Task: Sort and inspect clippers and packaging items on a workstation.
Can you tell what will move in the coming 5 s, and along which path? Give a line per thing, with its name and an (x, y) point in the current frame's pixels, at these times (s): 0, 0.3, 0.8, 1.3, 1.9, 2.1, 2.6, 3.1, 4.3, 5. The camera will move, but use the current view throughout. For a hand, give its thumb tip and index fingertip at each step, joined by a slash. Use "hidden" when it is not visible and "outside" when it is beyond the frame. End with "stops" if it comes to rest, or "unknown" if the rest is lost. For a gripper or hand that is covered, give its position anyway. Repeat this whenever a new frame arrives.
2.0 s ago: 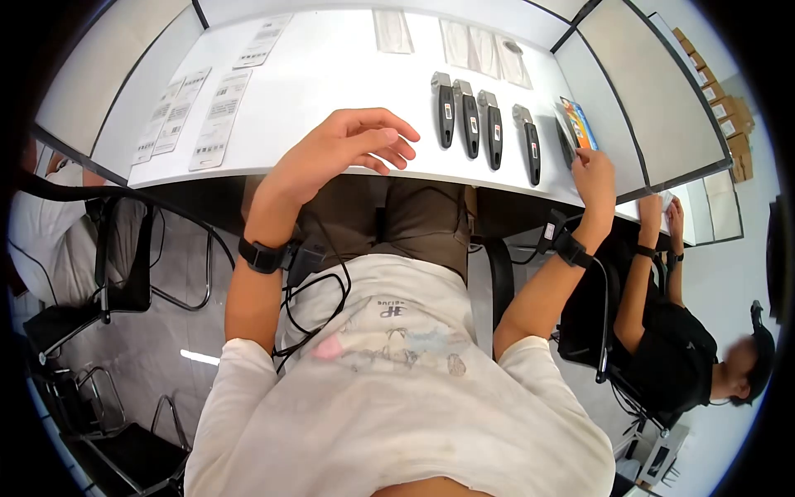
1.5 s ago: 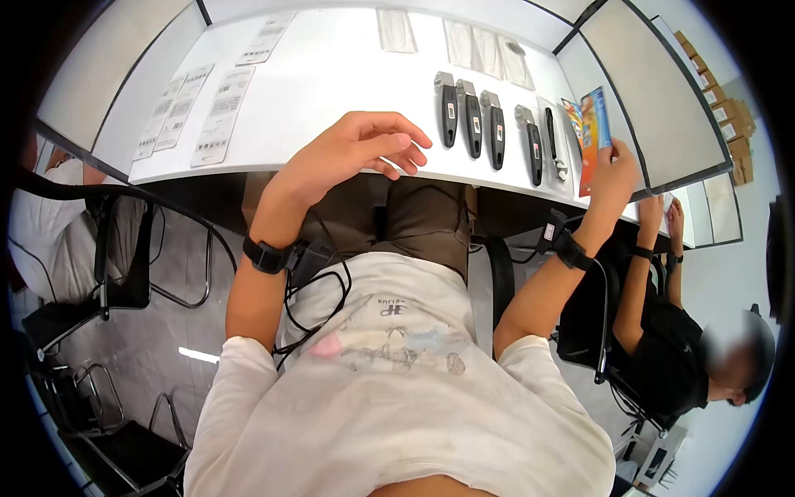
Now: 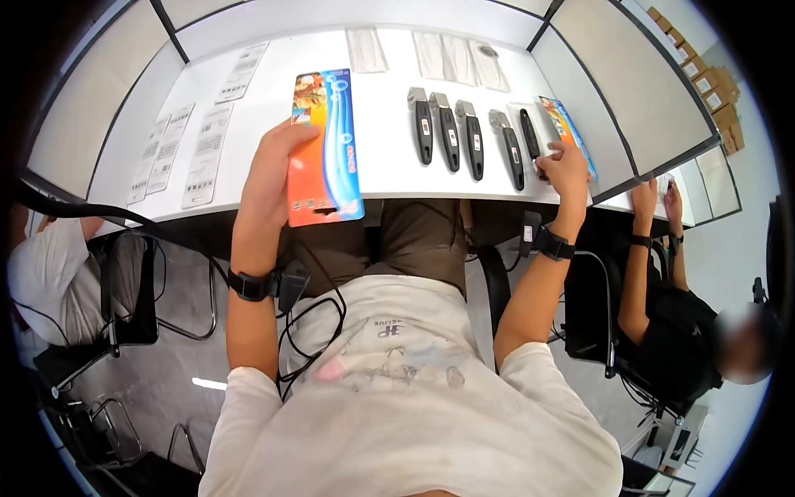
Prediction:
orange and blue backing card with white printed back: (324, 147) (317, 146) (284, 117) (230, 149) stops
black-handled metal clipper: (530, 139) (551, 131) (512, 102) (417, 103) (346, 125) (338, 120) (363, 124) (368, 138) (361, 136) (361, 136)
clear plastic blister shell: (528, 134) (548, 127) (509, 102) (418, 107) (349, 127) (340, 126) (357, 128) (366, 136) hidden (313, 55)
orange and blue backing card with white printed back: (566, 130) (566, 130) (566, 130) (566, 130) (566, 130) (566, 130) (566, 130) (566, 130) (566, 130) (522, 105)
left hand: (314, 119)/(330, 115) (315, 132)/(311, 110) (284, 146)/(287, 108) (302, 125)/(284, 120) (345, 115)/(363, 125) (336, 114)/(347, 117) (340, 128)/(353, 112) (339, 129)/(392, 124) (357, 36)/(335, 15) (323, 116)/(328, 96)
right hand: (538, 156)/(549, 145) (564, 150)/(569, 135) (532, 132)/(535, 112) (437, 129)/(437, 115) (354, 153)/(346, 175) (360, 162)/(352, 178) (471, 113)/(453, 109) (502, 108)/(481, 105) (570, 121)/(575, 110) (545, 129)/(544, 117)

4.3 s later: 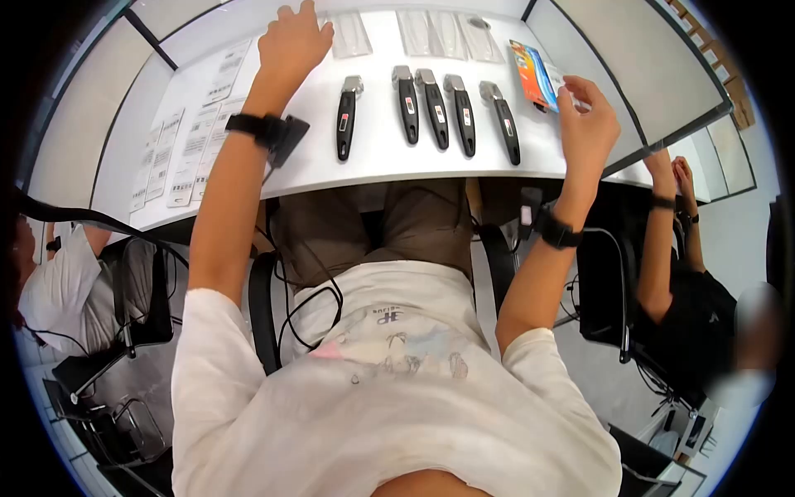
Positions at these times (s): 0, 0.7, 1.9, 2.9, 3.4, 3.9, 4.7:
orange and blue backing card with white printed back: (534, 75) (525, 73) (290, 84) (256, 140) (256, 137) (228, 146) (228, 146)
black-handled metal clipper: hidden hidden (296, 86) (363, 101) (366, 93) (317, 142) (260, 108)
clear plastic blister shell: hidden hidden (300, 88) (361, 104) (368, 95) (318, 148) (270, 102)
left hand: (329, 23)/(304, 6) (288, 110)/(291, 89) (286, 102)/(300, 73) (240, 120)/(241, 105) (268, 145)/(253, 125) (279, 135)/(273, 78) (247, 152)/(237, 130)
right hand: (563, 88)/(568, 77) (540, 100)/(538, 87) (382, 101)/(373, 100) (344, 125)/(359, 121) (348, 119)/(365, 110) (340, 160)/(334, 149) (425, 80)/(399, 94)

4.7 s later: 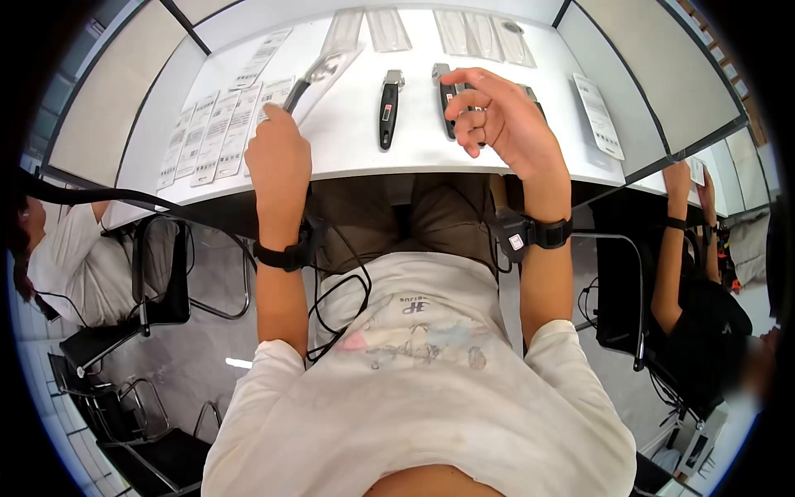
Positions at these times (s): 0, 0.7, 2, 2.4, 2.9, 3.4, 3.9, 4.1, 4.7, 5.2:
black-handled metal clipper: (302, 89) (337, 103) (337, 120) stops
clear plastic blister shell: (313, 84) (344, 100) (328, 31) stops
orange and blue backing card with white printed back: (598, 117) (598, 117) (598, 117) (596, 111) (599, 104) (609, 95) (577, 96) (569, 99) (560, 105) (558, 108)
black-handled metal clipper: hidden hidden hidden hidden (590, 110) (611, 115) (591, 114) (583, 119) (574, 120) (576, 126)
clear plastic blister shell: hidden hidden hidden hidden (592, 112) (609, 112) (586, 108) (579, 114) (574, 114) (581, 114)
left hand: (288, 131)/(278, 109) (347, 121)/(318, 94) (324, 28)/(325, 4) (349, 34)/(348, 6) (291, 84)/(295, 67) (273, 89)/(280, 76) (289, 91)/(298, 83) (294, 94)/(305, 86) stops
right hand: (476, 72)/(449, 84) (486, 74)/(458, 81) (617, 101)/(617, 90) (597, 140)/(603, 119) (623, 121)/(624, 117) (639, 81)/(638, 84) (593, 61)/(591, 48) (570, 74)/(571, 66) (559, 130)/(576, 99) (585, 126)/(588, 98)

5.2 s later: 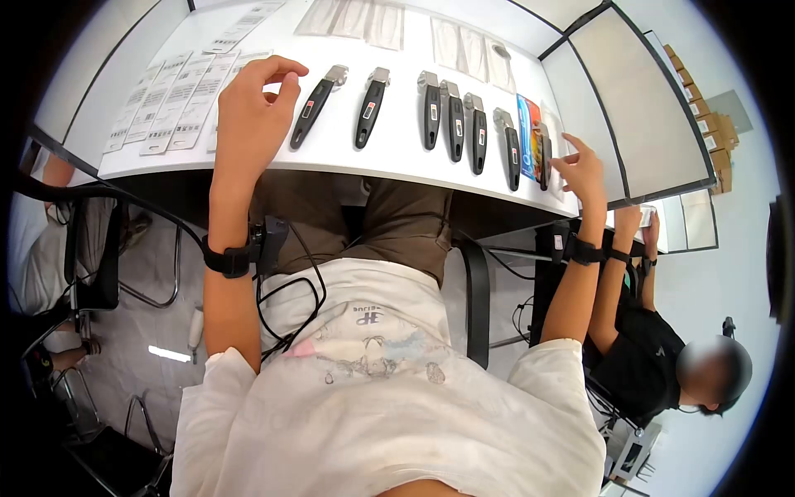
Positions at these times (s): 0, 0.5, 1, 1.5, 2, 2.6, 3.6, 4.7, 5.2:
black-handled metal clipper: (370, 108) (370, 108) (370, 108) (370, 108) (370, 108) (370, 108) (370, 108) (370, 109) (419, 82)
orange and blue backing card with white printed back: (529, 137) (529, 137) (530, 137) (550, 120) (368, 88) (244, 88) (238, 86) (209, 110) (209, 110)
clear plastic blister shell: (554, 149) (558, 154) (559, 153) (561, 151) (566, 145) (566, 145) (525, 85) (276, 83) (299, 94)
left hand: (291, 69)/(301, 66) (290, 71)/(301, 66) (280, 67)/(290, 64) (285, 67)/(296, 64) (349, 79)/(339, 62) (268, 92)/(250, 71) (257, 88)/(249, 77) (278, 70)/(284, 53) (298, 67)/(310, 64)
right hand: (554, 160)/(561, 134) (561, 138)/(571, 126) (523, 109)/(539, 115) (557, 85)/(567, 93) (480, 66)/(468, 58) (558, 166)/(566, 152) (523, 96)/(527, 88) (360, 125)/(367, 100) (413, 100)/(420, 87)

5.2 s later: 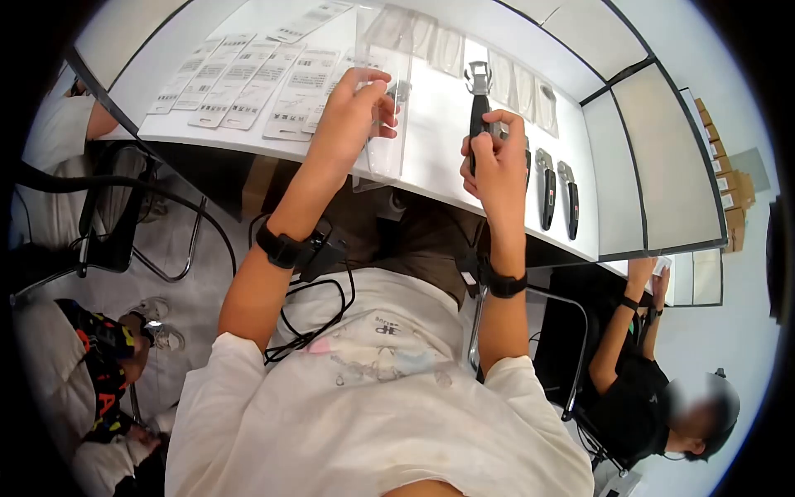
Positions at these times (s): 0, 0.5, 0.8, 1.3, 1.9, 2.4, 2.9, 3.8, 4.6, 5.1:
black-handled metal clipper: (478, 114) (429, 137) (421, 139) (265, 64) (298, 67) (350, 87) (391, 120) (431, 207) (436, 216) (445, 232)
orange and blue backing card with white printed back: (338, 82) (338, 82) (338, 82) (340, 88) (404, 39) (446, 84) (455, 154) (601, 153) (612, 191) (602, 181)
clear plastic blister shell: (380, 106) (425, 143) (424, 148) (273, 68) (305, 74) (352, 92) (400, 117) (469, 214) (474, 223) (477, 234)
left hand: (380, 78)/(388, 78) (442, 118)/(436, 121) (426, 122)/(422, 118) (246, 39)/(258, 31) (278, 36)/(293, 28) (342, 54)/(362, 57) (400, 101)/(409, 108) (456, 209)/(471, 194) (468, 216)/(480, 206) (481, 235)/(490, 225)
right hand: (476, 133)/(483, 121) (446, 140)/(440, 127) (433, 148)/(439, 123) (330, 127)/(347, 86) (457, 59)/(461, 52) (525, 128)/(521, 122) (465, 169)/(459, 153) (600, 161)/(603, 147) (646, 186)/(623, 131) (631, 167)/(618, 121)

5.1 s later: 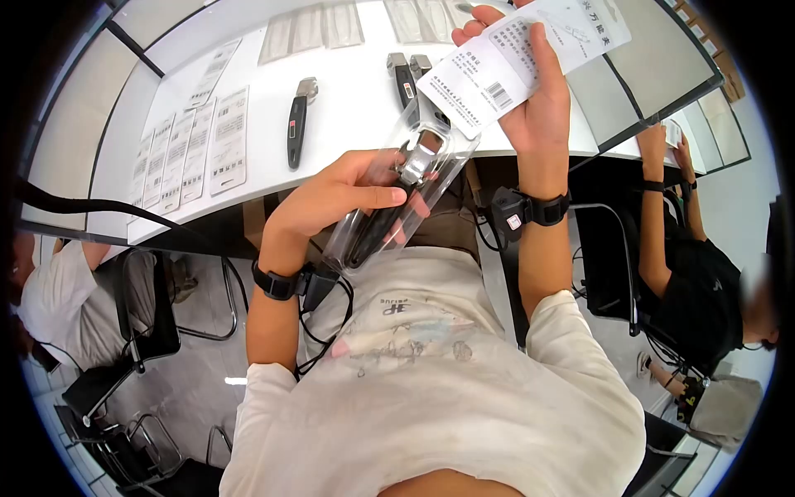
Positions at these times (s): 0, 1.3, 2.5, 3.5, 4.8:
black-handled metal clipper: (395, 199) (385, 217) hidden hidden hidden
orange and blue backing card with white printed back: (522, 62) (452, 96) (407, 175) (659, 142) hidden
black-handled metal clipper: (527, 98) (527, 98) (527, 98) (527, 98) (546, 97)
clear plastic blister shell: (397, 193) (385, 217) (404, 177) (658, 143) hidden
left hand: (408, 190)/(428, 172) (399, 194)/(433, 151) (410, 182)/(415, 143) (350, 129)/(372, 121) (357, 10)/(355, 7)
right hand: (542, 27)/outside (479, 29)/outside (467, 113)/(445, 108) (661, 149)/(659, 144) (539, 109)/(547, 100)

